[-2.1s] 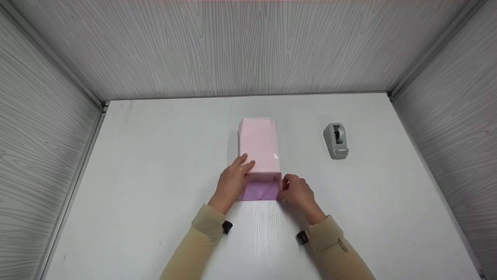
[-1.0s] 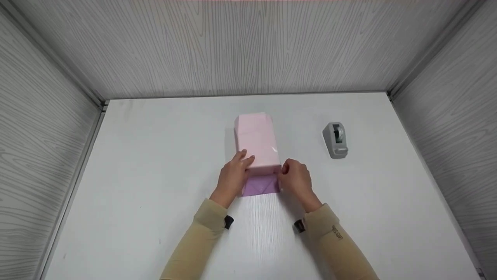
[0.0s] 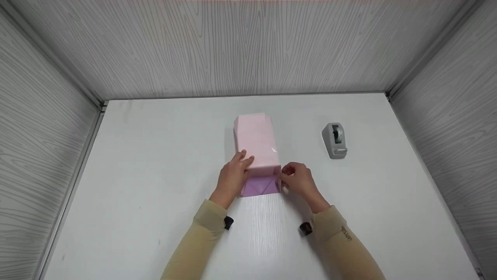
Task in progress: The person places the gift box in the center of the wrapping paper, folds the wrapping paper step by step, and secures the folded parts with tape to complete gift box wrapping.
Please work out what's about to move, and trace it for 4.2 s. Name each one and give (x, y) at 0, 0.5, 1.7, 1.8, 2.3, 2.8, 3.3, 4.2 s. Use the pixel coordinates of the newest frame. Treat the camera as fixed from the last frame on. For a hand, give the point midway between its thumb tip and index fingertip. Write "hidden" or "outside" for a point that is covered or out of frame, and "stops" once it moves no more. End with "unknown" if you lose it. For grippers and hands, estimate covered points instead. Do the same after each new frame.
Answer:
right hand: (277, 171) (278, 173) (270, 178) (269, 179) (266, 182) (267, 185) (266, 185) (264, 191)

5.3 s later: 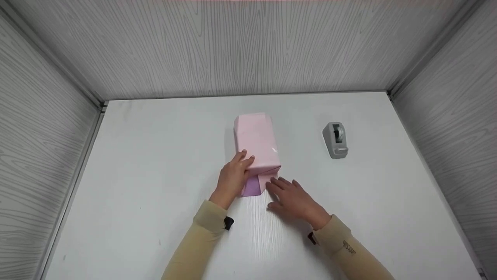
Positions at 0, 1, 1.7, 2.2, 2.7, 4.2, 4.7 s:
left hand: (249, 159) (249, 159) (249, 159) (249, 159) (249, 159) (235, 166) (235, 170)
right hand: (264, 191) (271, 181) (271, 162) (269, 159) (268, 161) stops

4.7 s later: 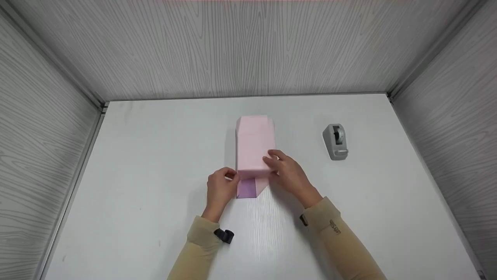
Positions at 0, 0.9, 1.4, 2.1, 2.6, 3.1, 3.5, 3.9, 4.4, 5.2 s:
left hand: (235, 171) (234, 175) (235, 178) (235, 184) (235, 187) (233, 188) (236, 183) (242, 184) (247, 186) (247, 188)

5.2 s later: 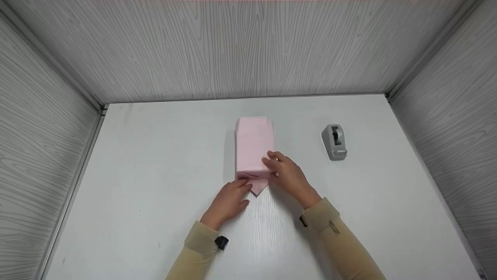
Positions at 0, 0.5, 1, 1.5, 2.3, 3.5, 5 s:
left hand: (246, 189) (241, 188) (246, 191) (249, 196) (251, 198) (254, 199) (251, 192)

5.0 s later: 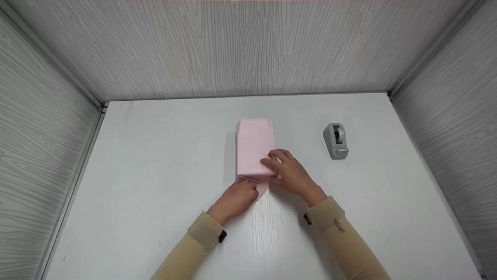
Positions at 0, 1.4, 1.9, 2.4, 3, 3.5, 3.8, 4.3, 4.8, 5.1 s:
left hand: (252, 191) (257, 184) (254, 173) (253, 169) (254, 170) (256, 170) (250, 168) stops

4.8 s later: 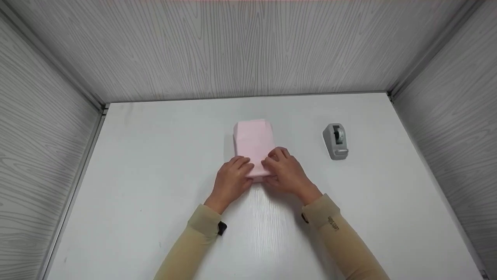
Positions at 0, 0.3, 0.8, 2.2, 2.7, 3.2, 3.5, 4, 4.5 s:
right hand: (260, 167) (260, 167) (260, 167) (302, 151) (339, 138) (344, 142) stops

